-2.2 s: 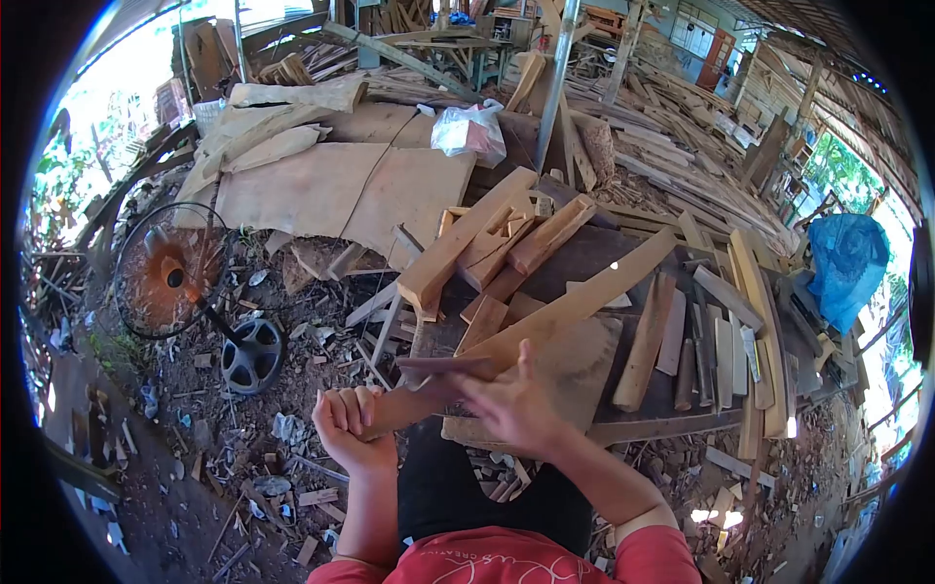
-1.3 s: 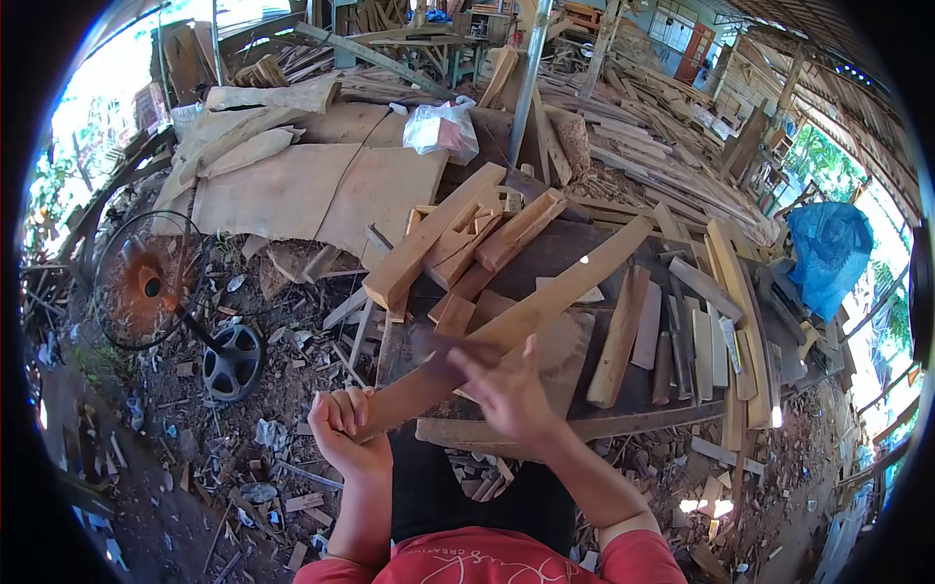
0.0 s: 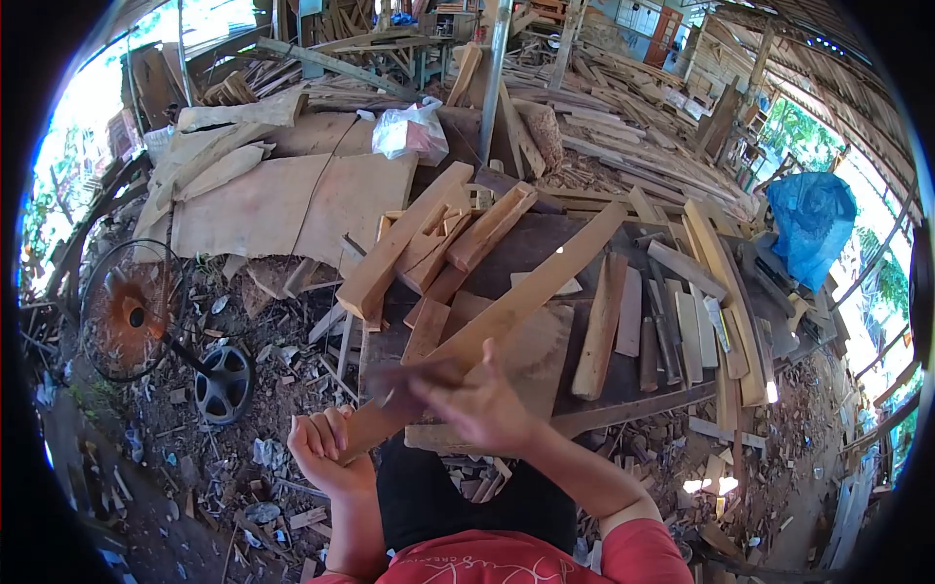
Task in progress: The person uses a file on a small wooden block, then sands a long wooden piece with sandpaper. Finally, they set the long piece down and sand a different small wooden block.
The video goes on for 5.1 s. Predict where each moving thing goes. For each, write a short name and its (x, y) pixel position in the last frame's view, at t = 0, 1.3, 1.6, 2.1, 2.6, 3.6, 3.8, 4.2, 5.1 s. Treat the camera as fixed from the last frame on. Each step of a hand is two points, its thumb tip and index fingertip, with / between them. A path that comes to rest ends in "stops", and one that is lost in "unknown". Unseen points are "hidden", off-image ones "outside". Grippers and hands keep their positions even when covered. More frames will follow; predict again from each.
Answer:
long wooden slat: (494, 321) (496, 329) (500, 319) (502, 323) (497, 322) (508, 312) (511, 319) (518, 314) (520, 318)
folded reddish sandpaper: (409, 380) (499, 282) (467, 307) (538, 271) (509, 280) (460, 310) (475, 305) (448, 343) (472, 329)
left hand: (295, 419)/(315, 453) (301, 421)/(322, 455) (302, 416)/(324, 452) (306, 412)/(327, 450) (307, 409)/(326, 447) (323, 438)/(340, 466) (336, 459)/(349, 479) (352, 464)/(358, 477) (355, 500)/(360, 492)
right hand: (445, 407)/(422, 381) (519, 318)/(512, 293) (488, 350)/(478, 325) (543, 304)/(544, 288) (524, 316)/(522, 298) (483, 350)/(473, 322) (504, 337)/(494, 310) (482, 367)/(472, 341) (485, 369)/(471, 330)

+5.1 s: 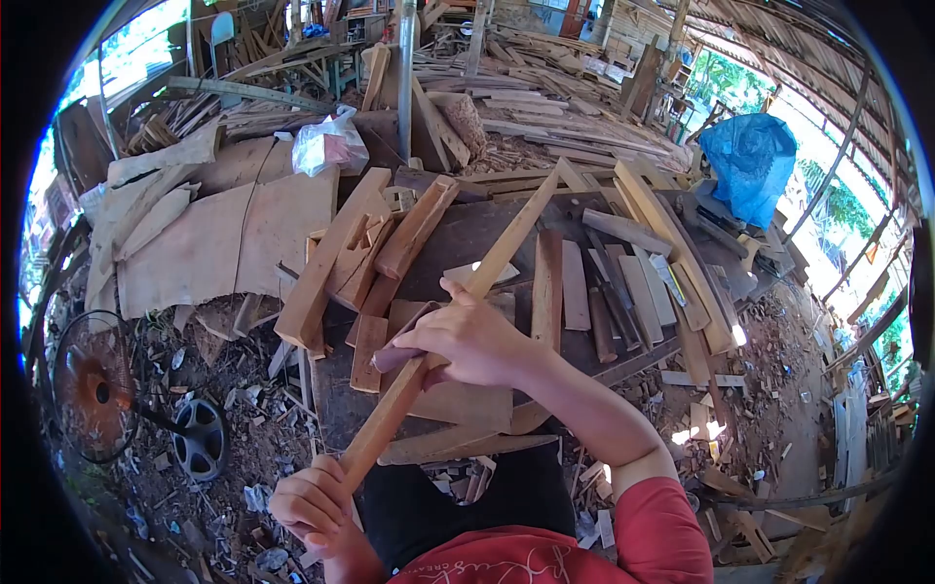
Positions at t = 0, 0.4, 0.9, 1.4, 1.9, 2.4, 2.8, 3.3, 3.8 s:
long wooden slat: (446, 324) (417, 315) (421, 325) (430, 318) stops
folded reddish sandpaper: (405, 342) (369, 341) (316, 436) (390, 322) (465, 268) (465, 260) (350, 401) (389, 317) (478, 263)
left hand: (323, 542)/(332, 530) (241, 493)/(248, 439) (271, 468)/(238, 437) (295, 459)/(254, 430) (297, 457)/(252, 424) stops
right hand: (428, 379)/(404, 344) (395, 358)/(372, 347) (345, 474)/(314, 452) (397, 366)/(390, 338) (467, 294)/(466, 275) (476, 281)/(476, 263) (380, 432)/(355, 399) (402, 359)/(388, 323) (486, 283)/(492, 264)

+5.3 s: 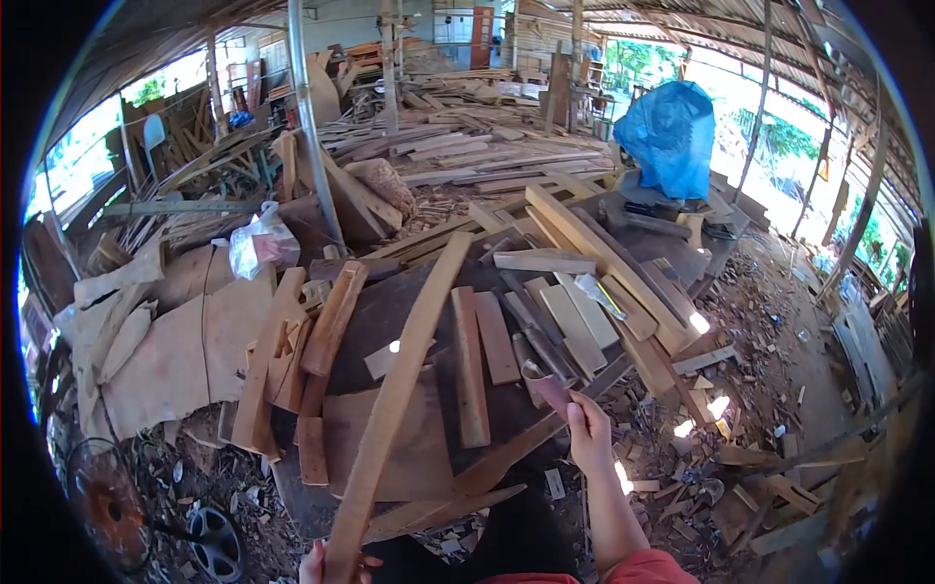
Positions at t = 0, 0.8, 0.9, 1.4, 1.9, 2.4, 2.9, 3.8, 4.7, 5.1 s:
long wooden slat: (397, 383) (564, 333) (563, 336) (608, 301) (621, 259) stops
folded reddish sandpaper: (552, 394) (590, 367) (595, 370) (652, 338) (675, 292) (665, 271) (454, 341) (418, 336) (452, 364) (490, 356)
small wooden block: (311, 450) (311, 450) (311, 450) (311, 450) (311, 450) (311, 450) (311, 450) (326, 453) (360, 439) (355, 443)
left hand: (305, 538)/(358, 542) (581, 456)/(579, 436) (588, 453)/(587, 432) (622, 455)/(623, 462) (419, 552)/(432, 551) (367, 516)/(375, 503) (328, 483)/(312, 471) (340, 480)/(304, 460) (375, 463)/(334, 438) (382, 480)/(325, 445)
right hand: (572, 404)/(566, 393) (591, 369)/(587, 358) (578, 381)/(587, 368) (633, 339)/(635, 335) (668, 306)/(675, 303) (668, 281)/(675, 273) (472, 354)/(469, 337) (387, 435)/(389, 396) (464, 350)/(471, 345) (433, 423)/(435, 389)

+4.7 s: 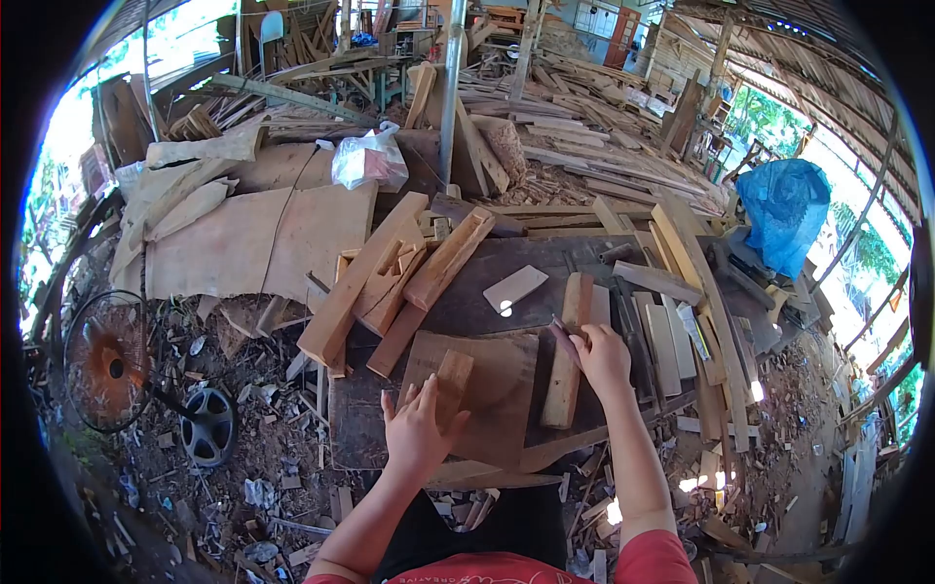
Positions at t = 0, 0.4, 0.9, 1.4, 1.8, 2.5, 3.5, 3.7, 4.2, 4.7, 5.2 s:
folded reddish sandpaper: (565, 343) (598, 350) stops
small wooden block: (450, 385) (448, 388) (457, 369) (483, 371) (498, 382) (528, 375) (515, 393) (511, 388) (502, 285) (482, 366) (483, 409)
square brown sanding board: (470, 397) (470, 397) (469, 388) (465, 359) (476, 367) (501, 332) stops
left hand: (461, 414)/(428, 377) (467, 434)/(420, 381) (467, 407)/(434, 368) (496, 409)/(458, 362) (509, 422)/(477, 370) (545, 412)/(507, 365) (528, 414)/(494, 367) (523, 423)/(488, 374) (509, 306)/(485, 270) (496, 402)/(459, 351) (498, 440)/(459, 390)
right hand: (581, 335)/(587, 332) (545, 394)/(558, 362) (489, 462)/(497, 429) (494, 428)/(504, 394) (496, 434)/(514, 403) (541, 342)/(562, 337) (503, 350)/(525, 353) (504, 348)/(519, 355) (509, 251)/(518, 260) (479, 325)/(495, 331) (474, 363)/(493, 371)

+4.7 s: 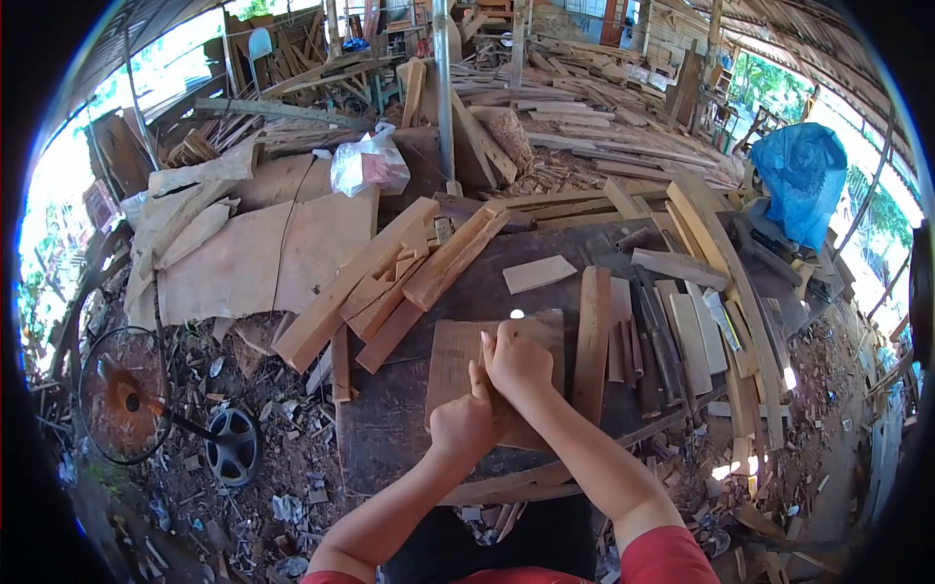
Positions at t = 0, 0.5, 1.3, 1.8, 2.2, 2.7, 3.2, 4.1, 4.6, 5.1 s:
small wooden block: (494, 380) (496, 427) (466, 332) (453, 391) (441, 322) (439, 452) (464, 333) (485, 348) (507, 454) (526, 349)
left hand: (510, 419)/(466, 367) (514, 461)/(469, 410) (482, 368)/(443, 319) (469, 432)/(425, 380) (459, 358)/(416, 310) (457, 479)/(407, 431) (473, 359)/(436, 317) (498, 378)/(458, 335) (515, 486)/(485, 441) (534, 376)/(506, 331)
right hand: (486, 336)/(505, 341) (483, 380)/(505, 386) (467, 291)/(478, 300) (446, 347)/(463, 356) (440, 281)/(453, 289) (421, 402)/(441, 408) (457, 293)/(478, 298) (476, 303)/(497, 310) (500, 409)/(518, 413) (526, 302)/(542, 313)

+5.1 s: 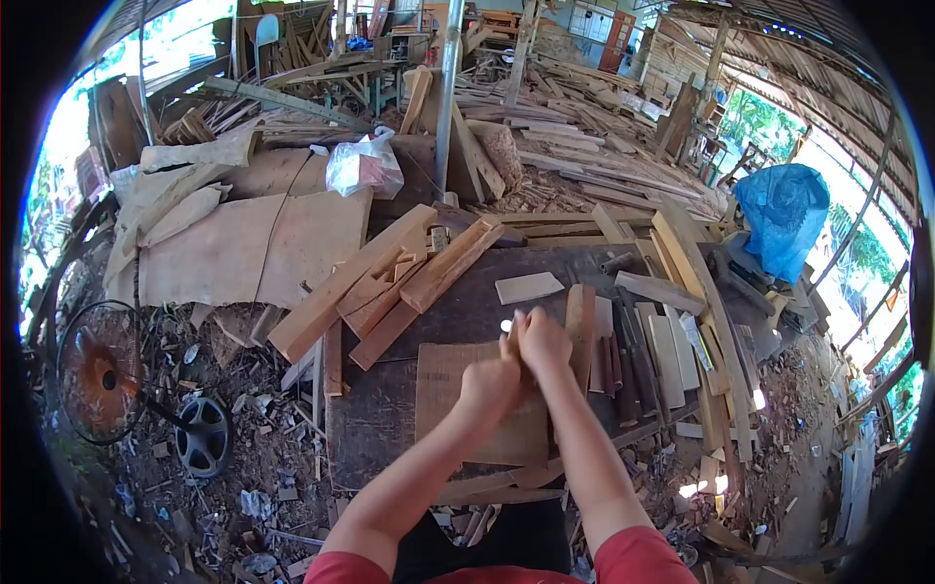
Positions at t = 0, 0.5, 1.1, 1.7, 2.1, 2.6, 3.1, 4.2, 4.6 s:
small wooden block: (516, 356) (516, 433) (533, 345) (503, 465) (502, 382) (494, 405) (492, 422) (486, 400) (476, 407)
square brown sanding board: (482, 401) (482, 401) (482, 401) (482, 401) (482, 401) (476, 447) (474, 462) (480, 383) (479, 378)
left hand: (523, 381)/(499, 338) (511, 459)/(498, 417) (545, 374)/(516, 326) (518, 500)/(478, 450) (523, 413)/(482, 367) (506, 436)/(468, 389) (499, 523)/(482, 454) (510, 451)/(469, 386) (502, 442)/(456, 386)
right hand: (519, 312)/(532, 324) (511, 391)/(527, 395) (534, 306)/(549, 315) (498, 424)/(516, 429) (499, 338)/(514, 347) (488, 363)/(502, 370) (483, 381)/(496, 388) (483, 356)/(496, 367) (472, 366)/(487, 379)

